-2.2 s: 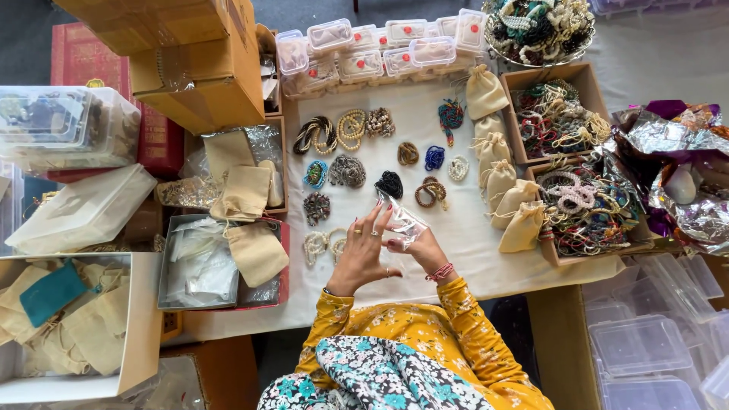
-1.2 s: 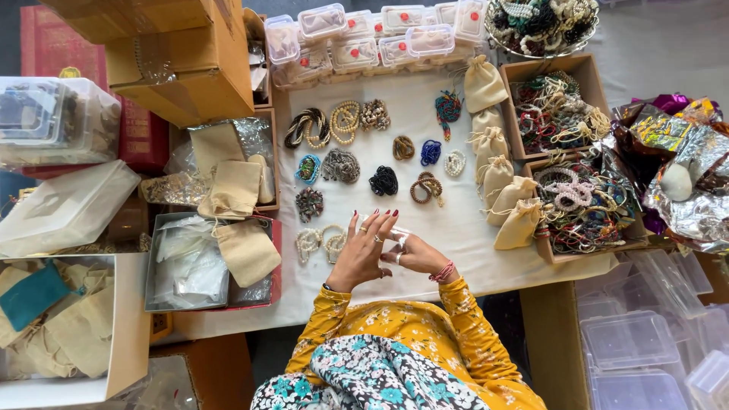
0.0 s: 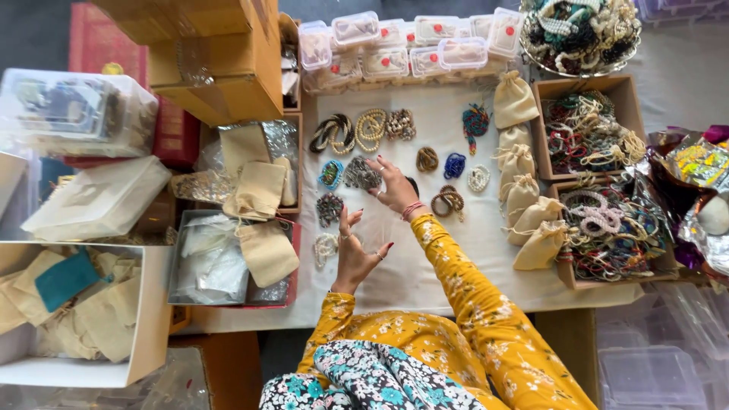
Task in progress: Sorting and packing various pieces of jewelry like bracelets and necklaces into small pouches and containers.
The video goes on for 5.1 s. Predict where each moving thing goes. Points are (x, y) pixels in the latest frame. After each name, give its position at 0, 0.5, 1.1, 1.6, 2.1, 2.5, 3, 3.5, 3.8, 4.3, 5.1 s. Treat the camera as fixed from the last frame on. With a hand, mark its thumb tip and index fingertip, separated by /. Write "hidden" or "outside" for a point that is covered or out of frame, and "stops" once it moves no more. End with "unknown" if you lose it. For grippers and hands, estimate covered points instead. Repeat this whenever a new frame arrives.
small clear plastic bag: (369, 231) (368, 231) (379, 242) (378, 238) (376, 240) (378, 245) (380, 247) (383, 248) (385, 249) (393, 254) (390, 234)
grey beaded necklace bundle: (361, 173) (372, 195) (436, 211) (449, 211) (432, 225) (430, 223) (437, 219) (422, 227) (433, 226) (436, 232) (418, 234)
left hand: (391, 246)/(344, 207) (392, 241)/(344, 207) (407, 258)/(370, 211) (380, 236)/(375, 232) (384, 234)/(364, 219) (382, 242)/(382, 239) (385, 242)/(376, 226) (393, 245)/(382, 223) (397, 249)/(387, 224) (403, 258)/(392, 231) (395, 248)/(394, 231)
right hand: (371, 192)/(367, 161) (382, 209)/(373, 198) (447, 212)/(444, 198) (473, 207)/(459, 197) (442, 210)/(436, 210) (441, 211)/(433, 210) (447, 212)/(441, 203) (421, 236)/(418, 217) (436, 233)/(431, 214) (448, 238)/(438, 220) (407, 248)/(404, 240)

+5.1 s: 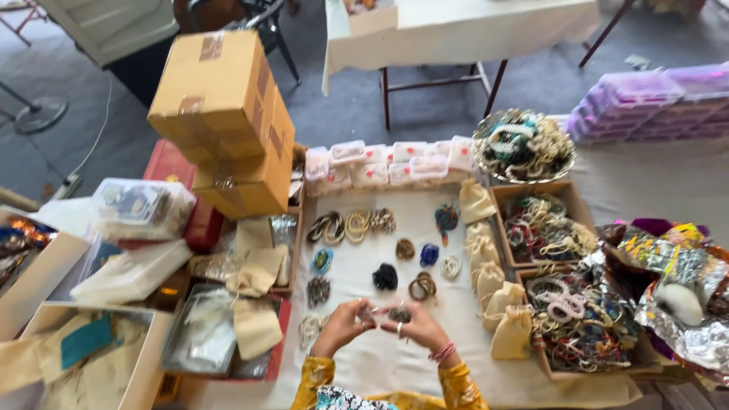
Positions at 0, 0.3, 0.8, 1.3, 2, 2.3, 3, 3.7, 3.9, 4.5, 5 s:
small clear plastic bag: (371, 313) (345, 302) (381, 314) (380, 310) (376, 313) (375, 313) (373, 305) (371, 301) (371, 305) (373, 316) (365, 304)
grey beaded necklace bundle: (399, 314) (401, 309) (397, 310) (401, 312) (405, 298) (392, 309) (382, 311) (373, 307) (366, 310) (363, 315) (356, 312)
left hand: (376, 327)/(375, 310) (367, 308)/(349, 281) (386, 309)/(381, 306) (375, 306)/(376, 310) (377, 315)/(371, 319) (371, 309)/(367, 313) (380, 316)/(374, 313) (387, 319)/(385, 310) (367, 308)/(363, 303) (354, 320)/(359, 315) (349, 316)/(355, 306)
right hand: (384, 324)/(383, 318) (384, 313)/(389, 317) (384, 316)/(391, 316) (386, 310)/(390, 316) (394, 302)/(399, 291) (399, 310)/(391, 295) (383, 319)/(378, 303) (388, 309)/(376, 306) (394, 299)/(370, 297) (394, 311)/(379, 304) (388, 320)/(387, 304)

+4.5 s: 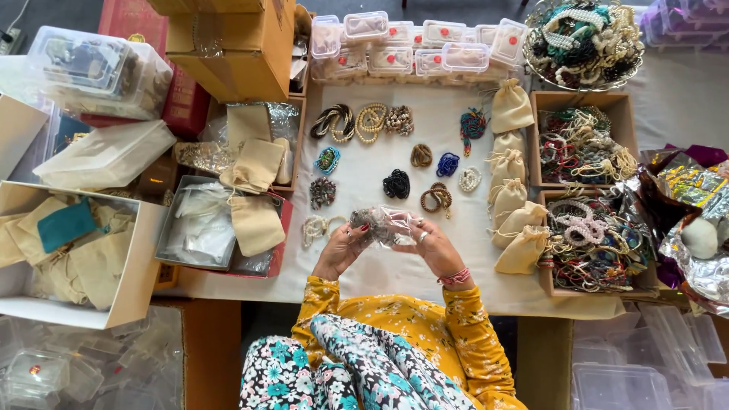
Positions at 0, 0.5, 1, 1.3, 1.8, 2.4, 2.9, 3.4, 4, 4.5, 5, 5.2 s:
small clear plastic bag: (384, 225) (377, 213) (382, 215) (377, 211) (373, 215) (375, 215) (373, 214) (369, 211) (393, 231) stops
grey beaded necklace bundle: (374, 223) (366, 219) (369, 217) (367, 215) (364, 221) (360, 219) (367, 221) (361, 213) (393, 236) stops
left hand: (362, 226)/(367, 221) (358, 222)/(364, 212) (364, 218)/(378, 212) (361, 217)/(366, 208) (348, 215)/(357, 198) (347, 214)/(356, 201) (351, 214)/(361, 205) (348, 218)/(352, 202) (370, 223)/(378, 216) (361, 219)/(374, 222) (361, 223)/(371, 223) (363, 225)/(361, 215)
right hand: (411, 226)/(394, 216) (401, 233)/(402, 216) (394, 232)/(392, 220) (398, 232)/(393, 222) (399, 228)/(389, 216) (392, 235)/(384, 227) (395, 227)/(393, 232) (393, 233)/(387, 227) (422, 212)/(412, 210) (418, 220)/(410, 221) (417, 221)/(409, 220) (419, 225)/(423, 220)

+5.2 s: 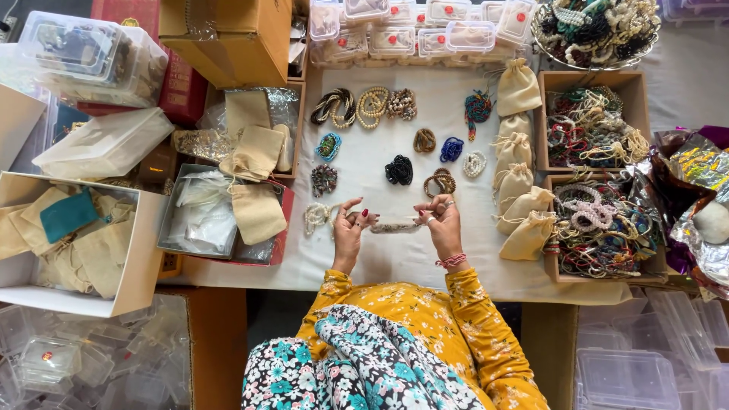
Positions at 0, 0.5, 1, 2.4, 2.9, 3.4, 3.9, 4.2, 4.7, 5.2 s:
small clear plastic bag: (394, 221) (391, 214) (395, 220) (397, 231) (399, 234) (398, 242) (390, 245) (385, 242) (418, 223) (419, 222)
grey beaded necklace bundle: (394, 227) (391, 223) (395, 224) (397, 232) (399, 235) (398, 243) (391, 246) (386, 243) (418, 227) (418, 224)
left hand: (365, 212)/(363, 201) (376, 222)/(376, 204) (376, 220)/(374, 219) (380, 242)/(374, 230) (372, 225)/(382, 225) (370, 223)/(378, 225) (371, 221)/(376, 220) (364, 218)/(369, 209) (257, 188)/(242, 181) (240, 207)/(222, 194)
right hand: (423, 211)/(427, 206) (414, 221)/(411, 206) (414, 215)/(413, 206) (414, 234)/(415, 230) (420, 228)/(412, 229) (423, 236)/(406, 238) (396, 255)/(387, 224) (396, 249)/(382, 220) (424, 229)/(420, 201) (422, 226)/(419, 200)

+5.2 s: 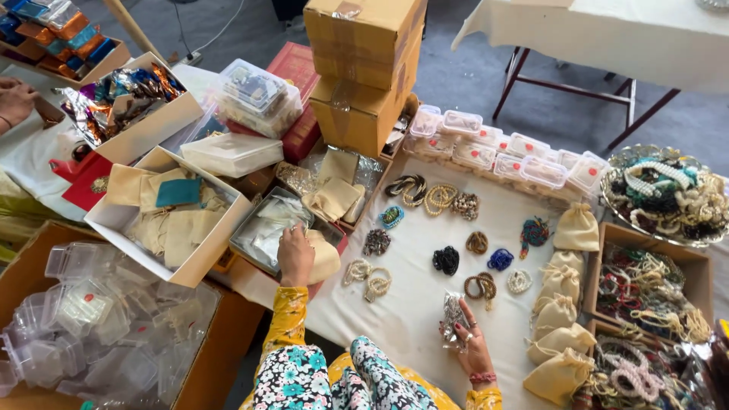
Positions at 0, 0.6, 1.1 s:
beige drawstring pouch: (320, 256) (422, 264) (428, 289)
left hand: (308, 240)/(300, 224) (416, 280)/(417, 270) (431, 325)/(429, 307)

